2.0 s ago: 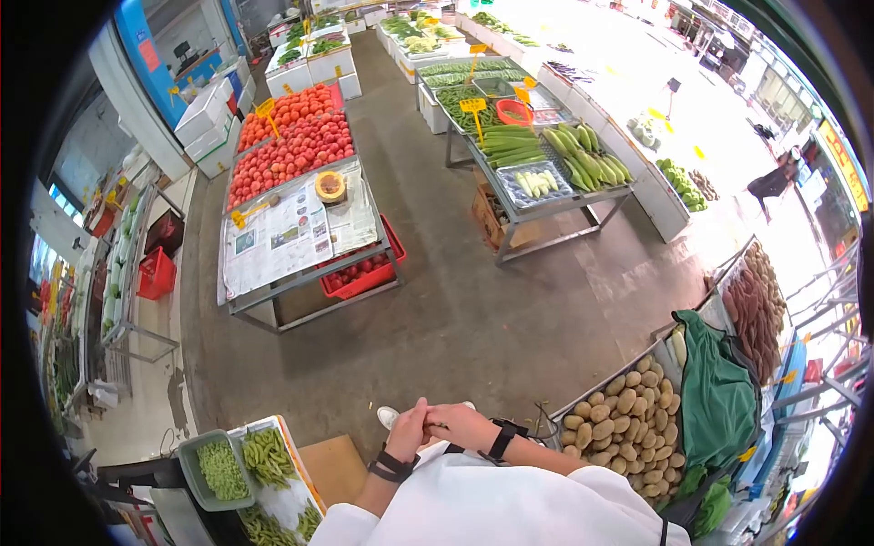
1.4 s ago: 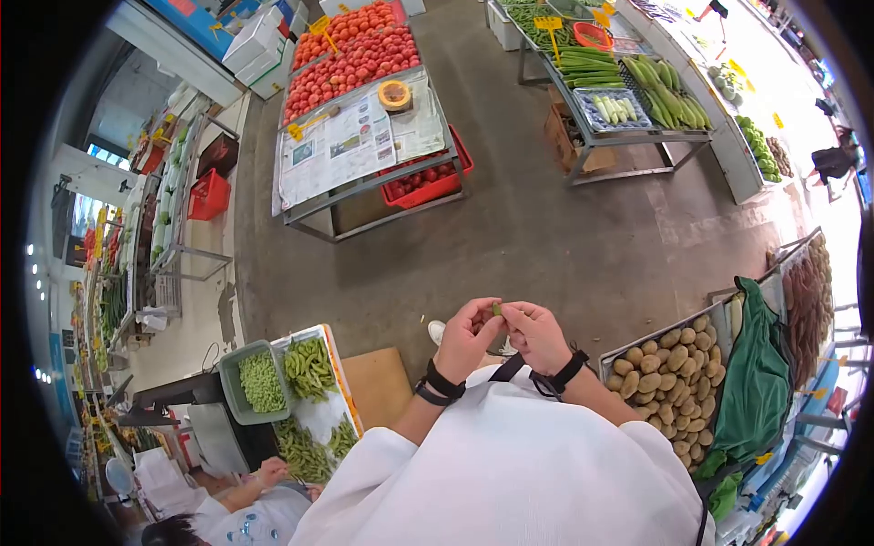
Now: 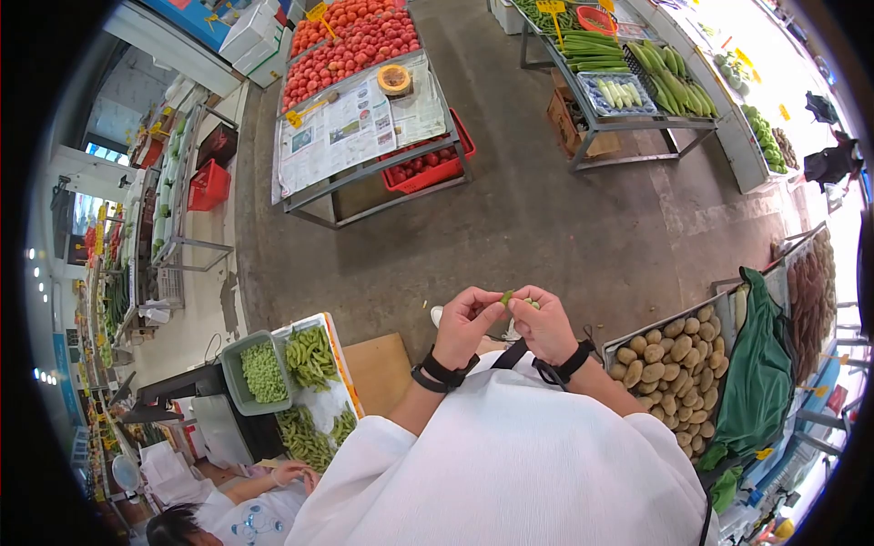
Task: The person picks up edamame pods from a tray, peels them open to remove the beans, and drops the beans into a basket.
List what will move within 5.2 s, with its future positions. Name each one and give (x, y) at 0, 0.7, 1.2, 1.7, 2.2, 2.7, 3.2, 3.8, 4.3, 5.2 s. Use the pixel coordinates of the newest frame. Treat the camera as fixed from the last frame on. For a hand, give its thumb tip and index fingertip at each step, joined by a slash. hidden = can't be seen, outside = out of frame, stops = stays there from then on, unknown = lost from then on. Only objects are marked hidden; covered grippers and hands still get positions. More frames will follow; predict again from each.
green edamame pod: (507, 296) (504, 302) (482, 314) (455, 330) (360, 360) hidden hidden hidden hidden hidden
handful of shelled edamame beans: (533, 303) (526, 310) (508, 317) (471, 329) (411, 365) (405, 384) (374, 397) (380, 398) (385, 398) (380, 392)
left hand: (500, 305)/(501, 297) (498, 311)/(500, 304) (476, 315)/(478, 311) (449, 337)/(449, 330) (353, 364)/(359, 361) (298, 380)/(300, 377) (326, 385)/(336, 370) (363, 396)/(366, 384) (370, 404)/(365, 399) (366, 403)/(362, 399)
right hand: (512, 300)/(513, 299) (507, 308)/(507, 309) (489, 313)/(487, 315) (457, 333)/(455, 330) (407, 350)/(402, 358) (395, 367)/(390, 374) (359, 402)/(361, 400) (369, 397)/(368, 396) stops

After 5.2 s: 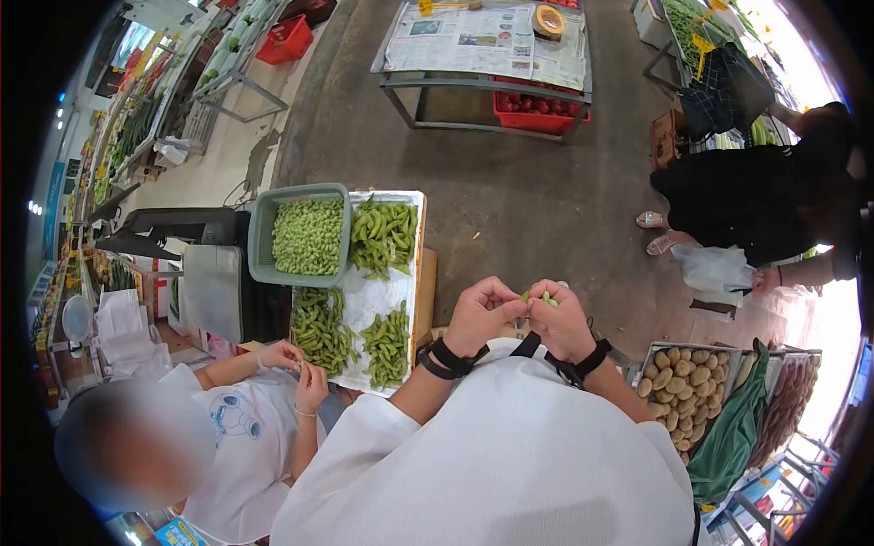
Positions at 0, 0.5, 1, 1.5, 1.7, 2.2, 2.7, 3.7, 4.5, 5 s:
green edamame pod: (526, 296) hidden hidden hidden hidden (482, 288) hidden hidden hidden hidden
left hand: (521, 307)/(514, 301) (512, 302)/(513, 301) (515, 316)/(518, 302) (535, 321)/(529, 302) (536, 310)/(536, 298) (475, 294)/(474, 285) (357, 264)/(354, 258) (379, 354)/(381, 348) (394, 335)/(373, 326) (378, 331)/(364, 329)
right hand: (530, 298)/(531, 298) (528, 298)/(528, 304) (521, 313)/(525, 310) (527, 308)/(531, 310) (535, 297)/(533, 300) (544, 283)/(535, 287) (539, 280)/(531, 286) (348, 249)/(344, 263) (486, 308)/(476, 312) (492, 304)/(483, 310)

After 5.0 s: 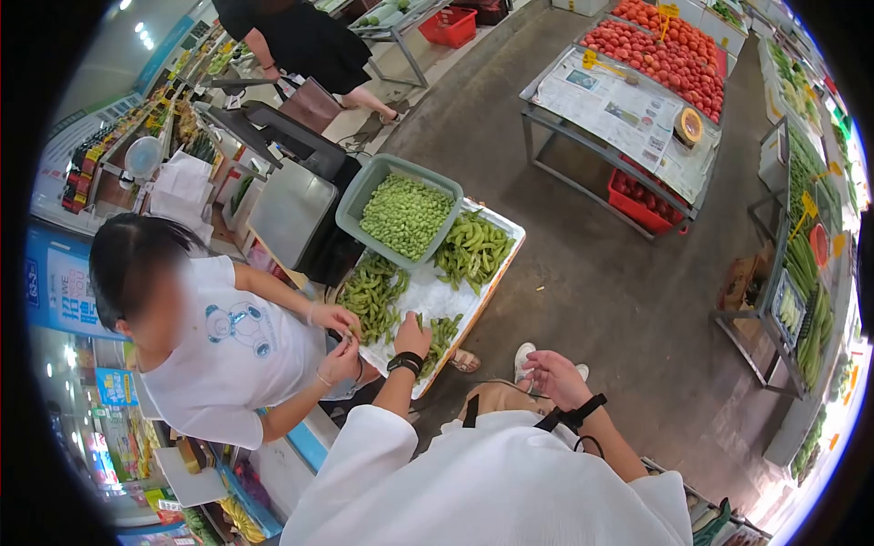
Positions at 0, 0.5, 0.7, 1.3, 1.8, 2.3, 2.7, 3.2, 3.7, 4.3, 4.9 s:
handful of green edamame pods: (419, 322) (401, 315) (410, 318) (559, 350) (654, 403) (698, 418) (705, 402) (693, 374) (685, 372) (688, 360) (682, 366)
green edamame pod: hidden hidden hidden (584, 352) (651, 432) (709, 429) (716, 412) (705, 388) stops
left hand: (427, 328)/(415, 320) (402, 310)/(393, 304) (411, 303)/(405, 295) (570, 333)/(578, 320) (668, 414)/(658, 420) (704, 433)/(699, 428) (713, 417)/(705, 414) (704, 388)/(696, 387) (692, 388)/(691, 378) (699, 374)/(694, 373) (691, 383)/(689, 381)
right hand: (543, 357)/(532, 358) (539, 355)/(528, 355) (531, 357)/(525, 353) (603, 357)/(601, 355) (671, 428)/(667, 429) (700, 440)/(696, 433) (705, 420)/(705, 421) (698, 396)/(698, 399) (689, 386)/(688, 390) (702, 375)/(697, 381) (703, 382)/(696, 390)

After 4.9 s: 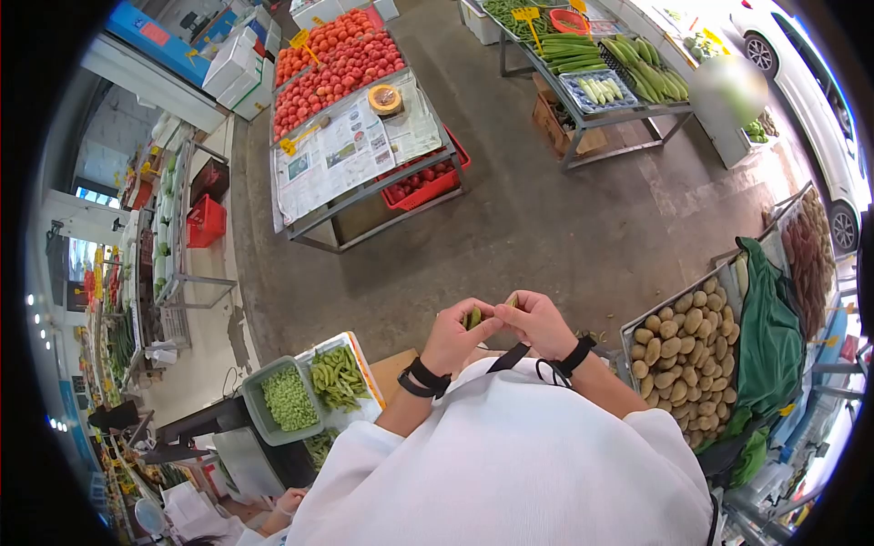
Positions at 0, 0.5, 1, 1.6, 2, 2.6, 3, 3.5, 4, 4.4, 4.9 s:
handful of green edamame pods: (471, 318) (465, 317) (473, 319) (483, 321) (489, 323) (490, 330) (477, 321) (478, 315) stops
green edamame pod: (509, 302) (503, 308) (502, 318) (507, 318) (516, 315) (508, 320) (498, 309) (504, 314) (504, 302) (505, 300) (517, 288)
right hand: (501, 306)/(508, 313) (496, 316)/(502, 317) (503, 311)/(499, 318) (505, 319)/(501, 323) (505, 322)/(499, 327) (520, 305)/(501, 319) (504, 317)/(493, 322) (497, 325)/(493, 329) (499, 313)/(496, 332) (501, 317)/(499, 328) (522, 303)/(511, 316)

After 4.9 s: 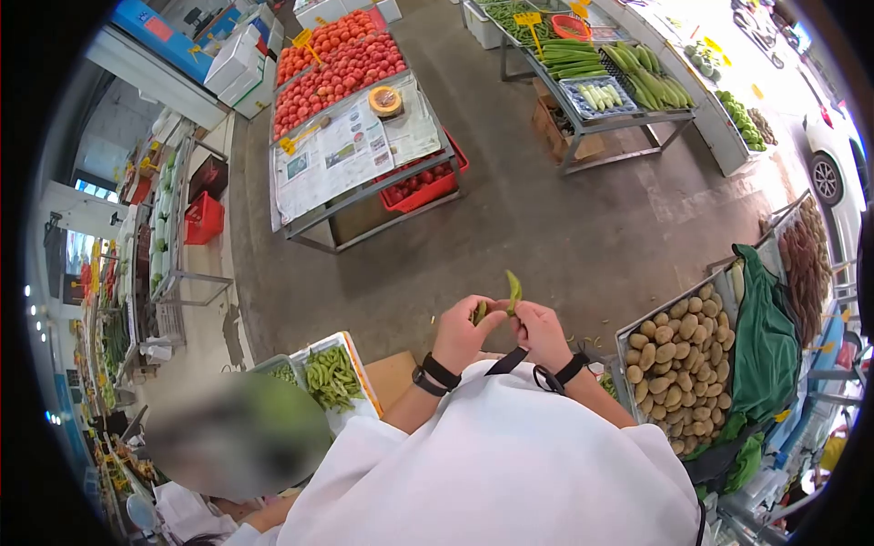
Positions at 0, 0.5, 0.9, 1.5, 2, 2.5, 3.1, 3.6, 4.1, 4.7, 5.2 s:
handful of green edamame pods: (479, 313) (464, 322) (459, 331) (451, 345) (450, 337) (421, 365) (338, 430) (369, 415) (427, 383) (477, 342) (484, 337)
green edamame pod: (513, 289) (494, 302) (465, 310) (465, 315) (466, 318) (433, 337) hidden hidden hidden hidden hidden
green edamame pod: hidden hidden hidden hidden hidden hidden hidden hidden (427, 374) (503, 311) (511, 305)
handful of shelled edamame beans: hidden hidden hidden hidden hidden hidden (436, 374) (419, 380) (458, 356) hidden hidden
left hand: (501, 314)/(492, 306) (485, 323)/(480, 321) (454, 330)/(455, 328) (461, 341)/(454, 341) (460, 339)/(457, 339) (429, 357)/(426, 356) (338, 418)/(339, 419) (332, 417)/(337, 418) (410, 360)/(433, 350) (500, 324)/(496, 320) (508, 320)/(502, 322)
right hand: (518, 304)/(507, 317) (497, 315)/(498, 324) (471, 323)/(470, 329) (478, 324)/(484, 332) (470, 329)/(474, 336) (445, 348)/(441, 352) (421, 357)/(425, 372) (410, 368)/(400, 374) (449, 340)/(438, 351) (519, 309)/(511, 308) (519, 312)/(521, 315)

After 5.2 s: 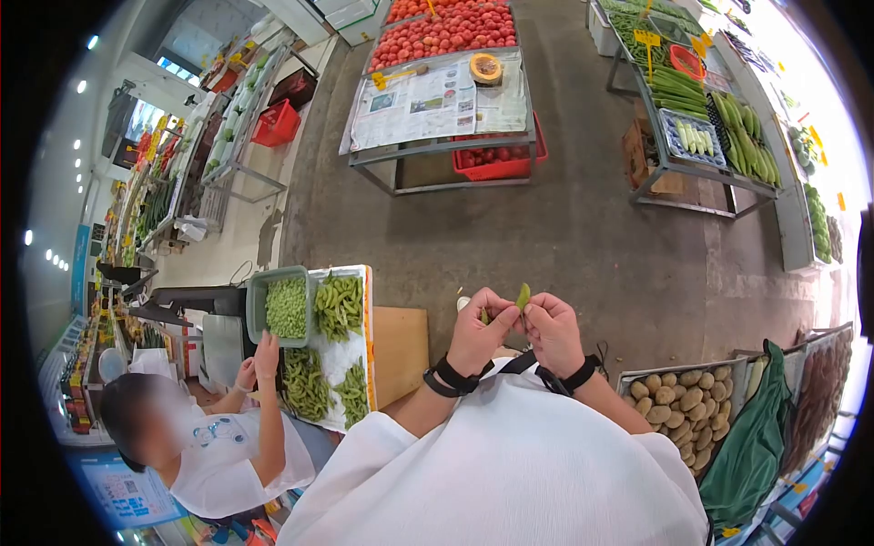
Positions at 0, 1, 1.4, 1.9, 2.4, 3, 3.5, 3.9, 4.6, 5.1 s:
handful of green edamame pods: (483, 315) (497, 328) (490, 327) hidden hidden hidden hidden hidden (460, 356) (484, 338)
green edamame pod: (523, 296) (521, 308) (514, 311) (523, 317) (519, 324) (409, 312) hidden hidden hidden hidden
left hand: (513, 308)/(507, 309) (515, 320)/(514, 312) (506, 316)/(508, 311) (509, 332)/(515, 319) (510, 335)/(510, 327) (402, 321)/(408, 322) (335, 336)/(334, 338) (345, 335)/(347, 339) (453, 311)/(479, 317) (478, 324)/(486, 330)
right hand: (528, 306)/(529, 310) (525, 317)/(524, 318) (519, 315)/(521, 317) (514, 328)/(514, 325) (519, 326)/(514, 324) (501, 311)/(495, 317) (477, 304)/(472, 312) (477, 313)/(470, 314) (465, 347)/(464, 344) (497, 319)/(498, 321)

